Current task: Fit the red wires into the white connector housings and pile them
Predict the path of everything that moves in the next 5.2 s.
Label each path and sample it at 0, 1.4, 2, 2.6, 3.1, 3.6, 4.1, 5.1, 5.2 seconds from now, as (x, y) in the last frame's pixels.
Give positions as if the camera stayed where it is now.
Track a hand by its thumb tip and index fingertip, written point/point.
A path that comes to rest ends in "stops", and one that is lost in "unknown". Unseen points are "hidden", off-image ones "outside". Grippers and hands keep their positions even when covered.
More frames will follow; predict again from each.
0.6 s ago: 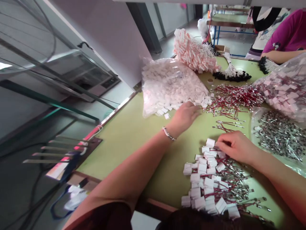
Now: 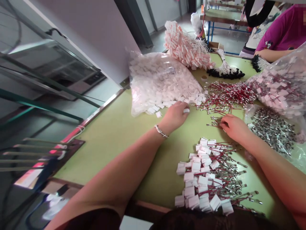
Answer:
white connector housing: (186, 111) (211, 127) (211, 143) stops
red wire with metal terminals: (220, 127) (220, 130) (223, 144) (223, 144) (223, 144) (223, 144) (223, 144) hidden hidden
white connector housing: hidden hidden (177, 104) (191, 107) (200, 115) (205, 119) (205, 121) (208, 129) (209, 128)
left hand: (186, 112)/(189, 109) (213, 127)/(211, 127) (181, 106)/(179, 107) (191, 109)/(194, 106) (198, 114)/(199, 113) (204, 120)/(205, 115) (204, 121)/(205, 118) (210, 129)/(210, 129) (208, 126)/(207, 124)
right hand: (221, 124)/(221, 128) (212, 129)/(217, 135) (224, 122)/(225, 125) (223, 122)/(222, 124) (218, 122)/(222, 130) (215, 124)/(216, 129) (218, 124)/(217, 127) (214, 129)/(214, 134) (214, 130)/(214, 135)

